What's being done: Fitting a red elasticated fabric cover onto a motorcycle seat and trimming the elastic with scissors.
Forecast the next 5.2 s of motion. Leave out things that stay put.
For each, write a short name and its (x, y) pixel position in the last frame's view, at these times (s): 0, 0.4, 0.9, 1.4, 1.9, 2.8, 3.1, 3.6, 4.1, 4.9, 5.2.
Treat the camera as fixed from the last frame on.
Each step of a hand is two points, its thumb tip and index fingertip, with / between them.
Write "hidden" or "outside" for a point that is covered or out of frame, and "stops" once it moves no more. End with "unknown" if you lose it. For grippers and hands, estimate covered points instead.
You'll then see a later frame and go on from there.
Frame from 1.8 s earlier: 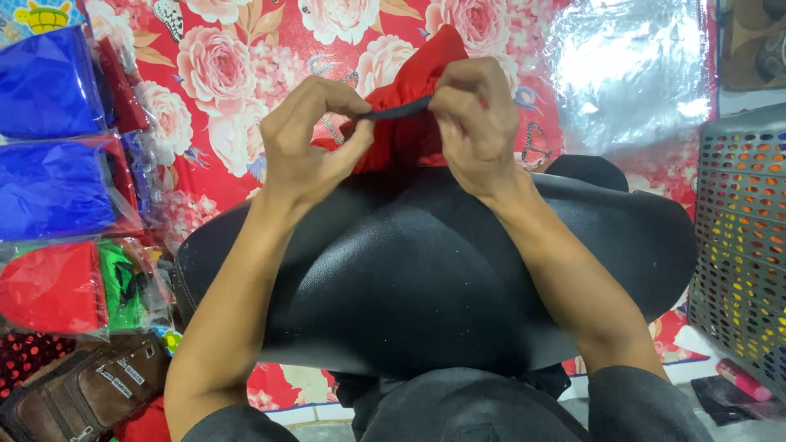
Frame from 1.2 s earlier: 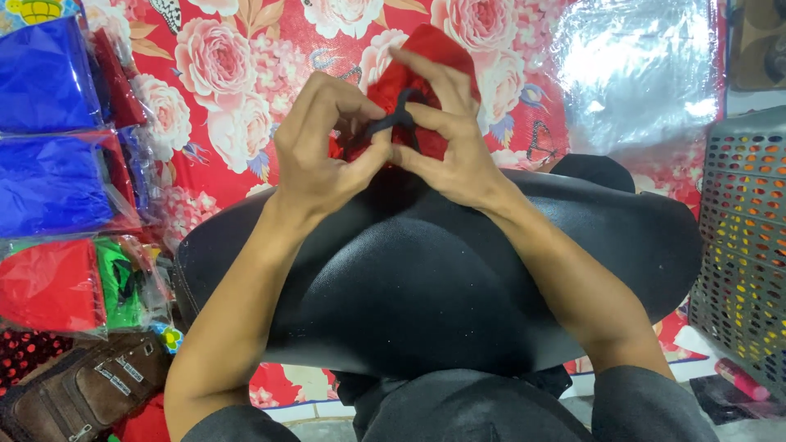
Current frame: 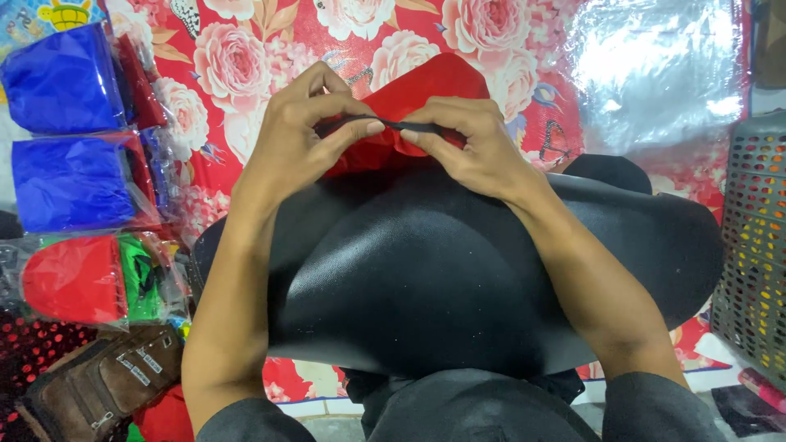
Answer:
red fabric cover with black elastic trim: (408, 113) (410, 114) (391, 115) (406, 105) (402, 98) (409, 96) (434, 80) (435, 95) (423, 141) (425, 121) (418, 118)
left hand: (380, 126)/(377, 116) (374, 118)/(373, 132) (350, 92)/(356, 77) (324, 70)/(327, 98) (292, 69)/(288, 85) (315, 65)/(308, 93) (288, 76)/(301, 104) (313, 75)/(320, 83) (364, 115)/(353, 137) (370, 133)/(380, 118) (354, 113)/(365, 107)
right hand: (406, 135)/(394, 124) (413, 125)/(419, 146) (412, 141)/(411, 96) (499, 65)/(490, 77) (509, 50)/(509, 59) (508, 53)/(508, 67) (612, 44)/(599, 56) (572, 19)/(582, 38) (488, 114)/(486, 135) (486, 108)/(465, 92) (457, 115)/(462, 90)

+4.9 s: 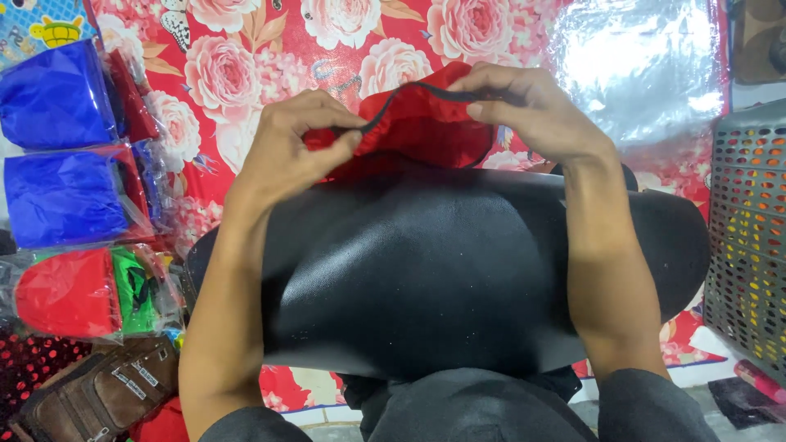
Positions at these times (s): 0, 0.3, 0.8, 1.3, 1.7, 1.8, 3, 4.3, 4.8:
red fabric cover with black elastic trim: (411, 125) (405, 122) (416, 102) (399, 112) (409, 99) (408, 95) (402, 107) (402, 94) (404, 90)
left hand: (358, 138)/(368, 124) (343, 119)/(353, 113) (408, 166)/(375, 127) (363, 117)/(359, 128) (335, 107)/(319, 134) (329, 106)/(314, 135) (393, 131)/(385, 130) (321, 84)/(316, 103) (323, 85)/(312, 88)
right hand: (470, 111)/(450, 96) (443, 119)/(447, 94) (467, 107)/(475, 128) (432, 100)/(431, 121) (478, 84)/(480, 106) (489, 81)/(488, 101) (451, 113)/(466, 123) (493, 55)/(501, 67) (493, 51)/(511, 54)

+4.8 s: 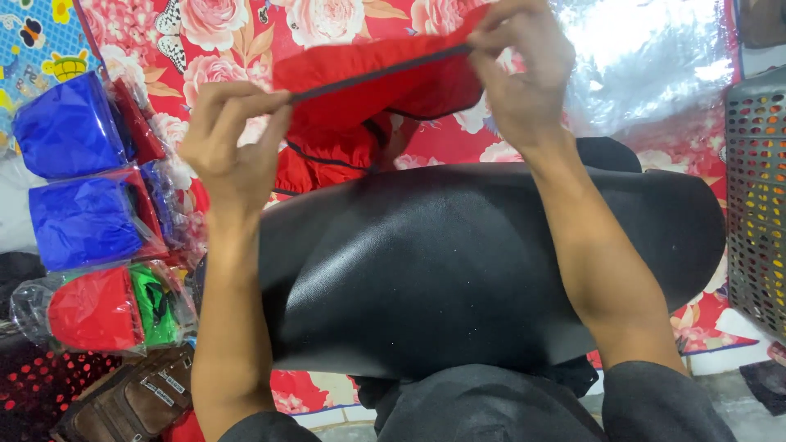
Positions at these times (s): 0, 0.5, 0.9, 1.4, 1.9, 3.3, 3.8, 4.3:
red fabric cover with black elastic trim: (375, 92) (378, 126) (378, 123) (357, 118) (390, 106) (392, 115) (405, 125) (401, 126)
left hand: (294, 95)/(281, 100) (319, 108)/(308, 146) (297, 103)/(296, 129) (273, 87)/(287, 103) (375, 123)/(368, 135) (341, 128)/(333, 119) (330, 135)/(331, 144) (310, 126)/(309, 130)
right hand: (462, 43)/(479, 44) (436, 84)/(465, 112) (452, 80)/(467, 99) (442, 77)/(437, 91) (409, 115)/(412, 132) (458, 66)/(436, 61) (442, 115)/(471, 130) (462, 95)/(493, 109)

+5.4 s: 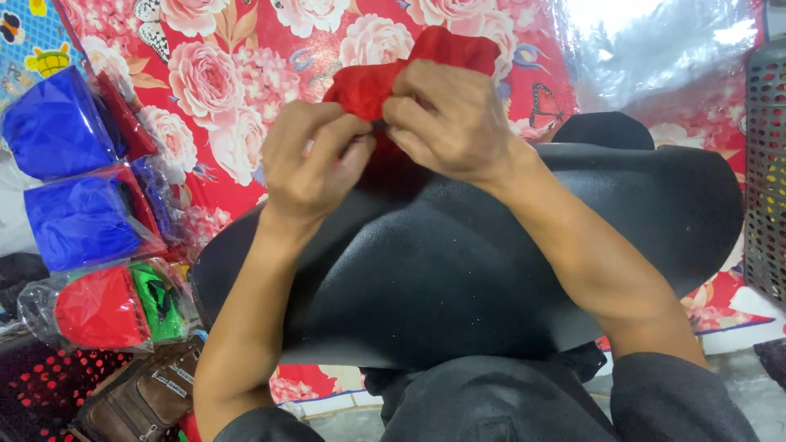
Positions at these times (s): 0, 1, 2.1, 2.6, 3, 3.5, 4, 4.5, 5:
red fabric cover with black elastic trim: (393, 92) (374, 83) (389, 104) (404, 106) (397, 79) (387, 85) (380, 78) (367, 86) (339, 103)
left hand: (355, 111)/(360, 125) (237, 88)/(239, 129) (280, 93)/(286, 111) (345, 127)/(342, 117) (362, 125)/(345, 100) (317, 100)/(319, 114) (300, 105)/(301, 140) (274, 93)/(277, 118) (235, 85)/(235, 94)
right hand: (391, 106)/(396, 111) outside/(516, 25) (455, 66)/(481, 85) (412, 83)/(415, 73) (480, 69)/(470, 96) (412, 94)/(402, 95) (459, 52)/(454, 72) (441, 63)/(442, 61) (415, 118)/(383, 99)

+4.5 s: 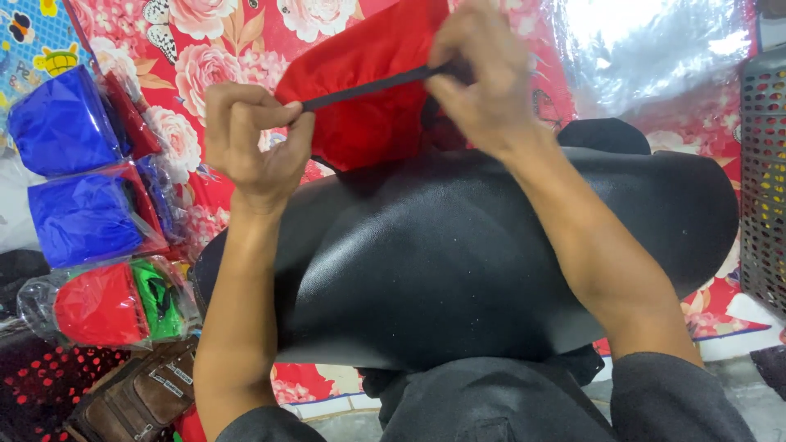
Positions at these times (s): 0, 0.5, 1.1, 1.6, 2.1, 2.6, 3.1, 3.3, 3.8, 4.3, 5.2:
red fabric cover with black elastic trim: (371, 86) (343, 103) (347, 76) (345, 81) (378, 114) (367, 122) (361, 119) (366, 123) (374, 82) (394, 87) (365, 83)
left hand: (279, 92)/(282, 116) (241, 84)/(242, 92) (209, 90)/(222, 120) (210, 88)/(216, 101) (306, 108)/(301, 109) (264, 106)/(268, 114) (240, 97)/(241, 103) (285, 107)/(285, 101) (313, 120)/(284, 57) (348, 101)/(353, 92) (243, 81)/(238, 118)
right hand: (442, 66)/(444, 64) (417, 119)/(385, 100) (451, 33)/(444, 57) (465, 16)/(467, 39) (410, 96)/(420, 89) (423, 86)/(434, 107) (424, 95)/(431, 110) (408, 99)/(408, 85) (429, 64)/(435, 73) (397, 85)/(390, 96) outside/(511, 23)

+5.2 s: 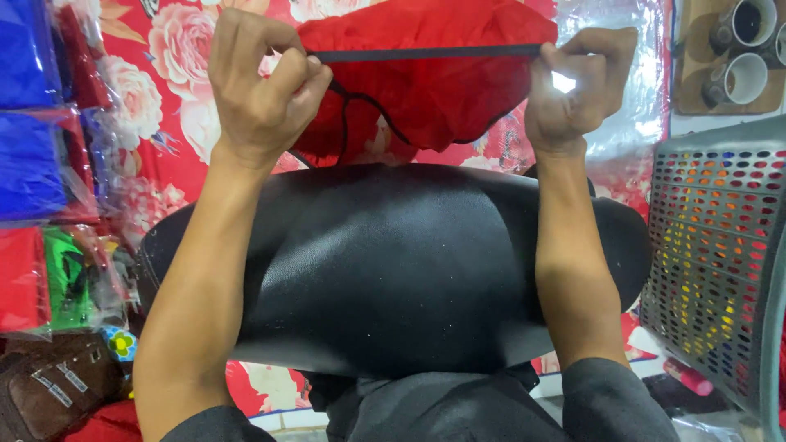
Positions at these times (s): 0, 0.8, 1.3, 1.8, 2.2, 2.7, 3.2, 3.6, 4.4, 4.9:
red fabric cover with black elastic trim: (418, 76) (418, 114) (399, 119) (362, 126) (359, 118) (393, 114) (404, 114) (380, 91) (371, 94) (395, 112)
left hand: (295, 43)/(287, 77) (357, 102)/(362, 98) (322, 52)/(285, 87) (341, 96)/(358, 86) (330, 64)/(344, 67) (401, 122)/(381, 92) (370, 81)/(384, 77) (281, 54)/(302, 60) unknown
right hand: (552, 30)/(551, 57) (453, 99)/(467, 125) (478, 76)/(490, 100) (448, 109)/(440, 91) (451, 86)/(450, 88) (461, 86)/(471, 104) (434, 107)/(451, 106) (466, 69)/(463, 84) (498, 69)/(500, 77) (441, 84)/(448, 76)

